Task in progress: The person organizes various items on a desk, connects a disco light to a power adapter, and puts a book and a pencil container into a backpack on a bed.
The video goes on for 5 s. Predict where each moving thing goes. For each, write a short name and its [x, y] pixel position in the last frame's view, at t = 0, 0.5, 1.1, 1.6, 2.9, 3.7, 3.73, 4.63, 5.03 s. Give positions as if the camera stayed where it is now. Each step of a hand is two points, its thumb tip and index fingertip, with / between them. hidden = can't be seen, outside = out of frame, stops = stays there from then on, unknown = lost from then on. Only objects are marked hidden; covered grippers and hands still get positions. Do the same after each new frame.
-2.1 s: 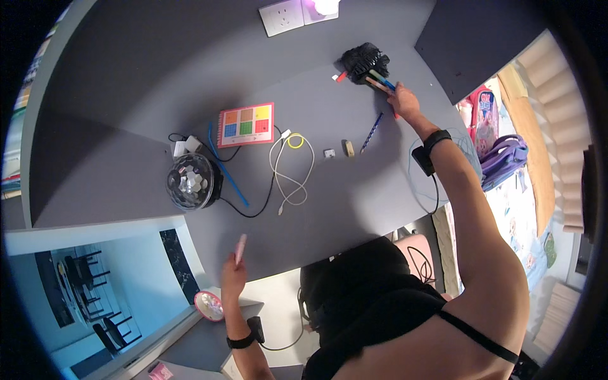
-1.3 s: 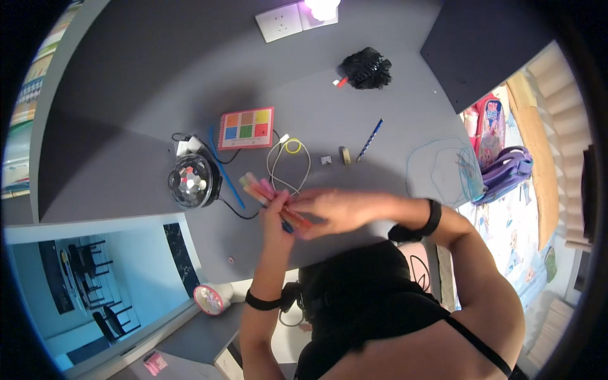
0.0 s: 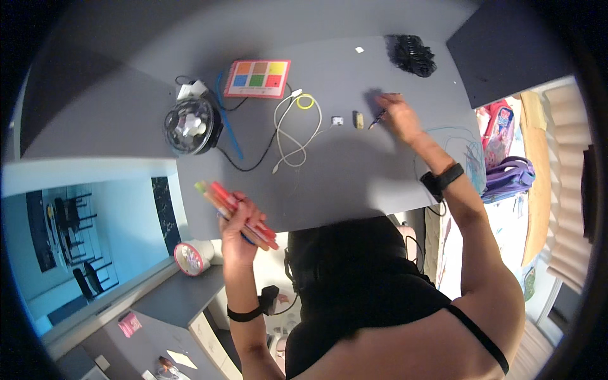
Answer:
bunch of colored markers: [237, 216] [230, 241] [223, 261] [193, 319] outside outside outside outside outside
red marker: [241, 209] [232, 235] [224, 257] [189, 314] outside outside outside outside outside
blue patterned pencil: [381, 115] [373, 105] [338, 128] [177, 305] outside outside outside outside hidden
yellowish eraser: [359, 120] [359, 120] [327, 146] [186, 312] outside outside outside hidden hidden
left hand: [242, 204]/[240, 196] [228, 228]/[228, 230] [223, 248]/[226, 249] [188, 314]/[190, 308] outside outside outside outside outside/[185, 378]
right hand: [388, 115]/[379, 99] [378, 113]/[384, 106] [330, 156]/[332, 137] [194, 314]/[188, 303] outside outside outside outside outside

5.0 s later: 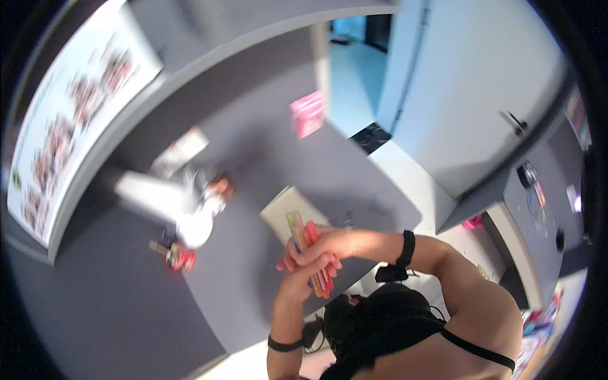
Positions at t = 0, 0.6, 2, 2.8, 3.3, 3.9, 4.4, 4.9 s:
bunch of colored markers: [312, 255] [511, 233] [544, 179] [570, 228] [570, 228] [572, 229] [574, 230] hidden
red marker: [320, 255] hidden [545, 180] [570, 228] [570, 228] [573, 229] [575, 230] hidden
left hand: [322, 254]/[323, 245] [501, 216]/[509, 222] [546, 176]/[544, 178] [571, 220]/[570, 225] [571, 223]/[570, 226] [569, 228]/[569, 227] [576, 226]/[575, 229] unknown
right hand: [298, 262]/[297, 263] [514, 229]/[511, 225] [544, 191]/[545, 184] unknown

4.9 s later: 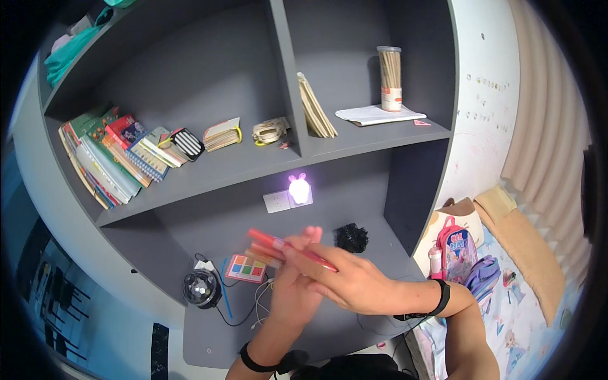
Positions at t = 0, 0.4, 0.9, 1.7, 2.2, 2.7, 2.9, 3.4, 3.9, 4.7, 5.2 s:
bunch of colored markers: [288, 255] [300, 240] [447, 12] hidden hidden hidden hidden hidden hidden hidden hidden
red marker: [292, 250] [304, 232] [457, 10] hidden hidden hidden hidden hidden hidden hidden hidden
black fluffy hair clip: [351, 237] [351, 237] [351, 237] [351, 237] [351, 237] [351, 237] [351, 237] [350, 241] [269, 346] [232, 337] [222, 330]
LED string light with white battery box: [295, 297] [295, 297] [295, 297] [295, 297] [295, 297] [295, 297] [295, 297] [295, 297] [295, 297] [317, 317] [292, 313]
left hand: [292, 248]/[300, 246] [302, 235]/[320, 224] [300, 255]/[312, 249] [276, 280]/[283, 277] [276, 305]/[281, 305] [292, 326]/[296, 325] [299, 330]/[302, 329] [283, 351]/[284, 349] [272, 368]/[275, 341] [228, 341]/[218, 330] [217, 325]/[213, 316]
right hand: [314, 298]/[295, 259] [329, 269]/[317, 239] [467, 48]/[472, 3] outside unknown

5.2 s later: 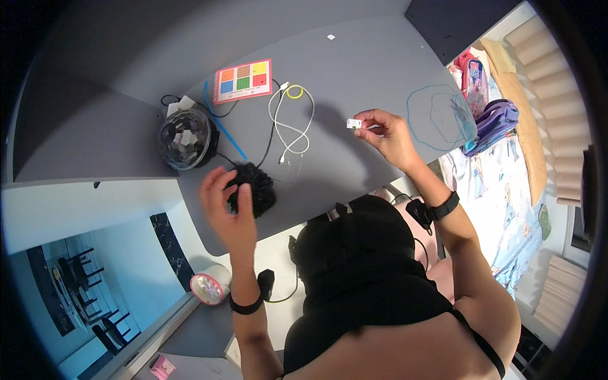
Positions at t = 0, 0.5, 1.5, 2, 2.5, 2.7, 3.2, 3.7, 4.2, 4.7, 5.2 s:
LED string light with white battery box: [354, 123] [365, 130] [372, 141] [460, 96] [444, 81] [396, 131] [466, 74] [454, 61] [413, 95] stops
left hand: [246, 185]/[234, 173] [359, 146]/[354, 121] [369, 151]/[366, 131] [362, 152]/[360, 148] [383, 137]/[382, 134] [383, 112]/[386, 111] [331, 97]/[330, 96] [257, 103]/[252, 95] [249, 103]/[218, 99] [218, 94]/[211, 94] unknown
right hand: [358, 132]/[357, 119] [373, 137]/[365, 125] [377, 151]/[373, 135] [476, 106]/[461, 102] [461, 86]/[443, 78] [398, 114]/[386, 127] [485, 71]/[486, 85] [453, 58]/[451, 66] [420, 90]/[426, 84] [407, 81]/[406, 80] [484, 123]/[433, 72]

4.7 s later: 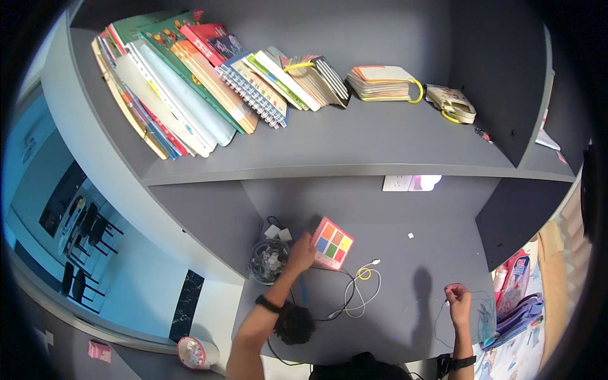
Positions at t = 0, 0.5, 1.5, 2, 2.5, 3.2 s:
pink spiral book with colored squares: [332, 243] [148, 164] [229, 68] [239, 89] hidden hidden
bunch of small books: [269, 84] [269, 84] [289, 64] [263, 82] hidden hidden
left hand: [314, 247]/[310, 244] [142, 234]/[127, 206] [248, 91]/[240, 94] [229, 95]/[221, 103] [244, 78]/[223, 85] [329, 332]/[331, 330]
right hand: [448, 291]/[448, 290] [432, 353]/[419, 328] [284, 89]/[316, 77] [256, 116]/[278, 80] [288, 174]/[302, 141] [453, 307]/[456, 297]

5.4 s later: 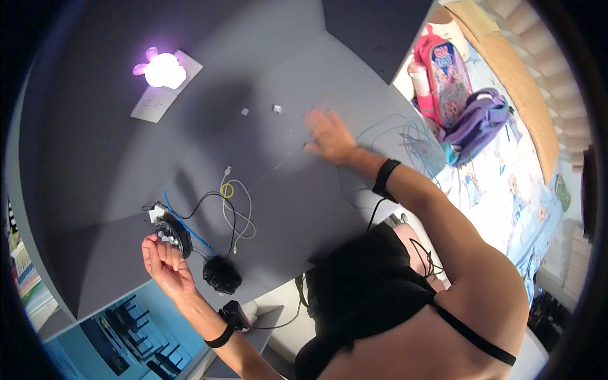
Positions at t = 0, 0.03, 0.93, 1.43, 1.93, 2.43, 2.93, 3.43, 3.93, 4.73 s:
LED string light with white battery box: [277, 108] [277, 108] [277, 108] [277, 108] [277, 108] [269, 155] [310, 182] [356, 88] [366, 197] [342, 14]
left hand: [148, 242]/[154, 237] [148, 240]/[153, 235] [162, 214]/[168, 212] [176, 215]/[181, 212] [171, 223]/[175, 218] [187, 243]/[172, 220] [193, 225]/[200, 227] [182, 223]/[185, 217] [217, 164]/[217, 150] [216, 269]/[217, 264]
right hand: [311, 146]/[310, 120] [306, 159]/[303, 134] [396, 159]/[415, 141] [293, 219]/[299, 195] [291, 183]/[282, 169] [254, 177]/[256, 174] [282, 206]/[289, 211] [369, 92]/[363, 101] [318, 177]/[316, 185] [375, 26]/[377, 14]

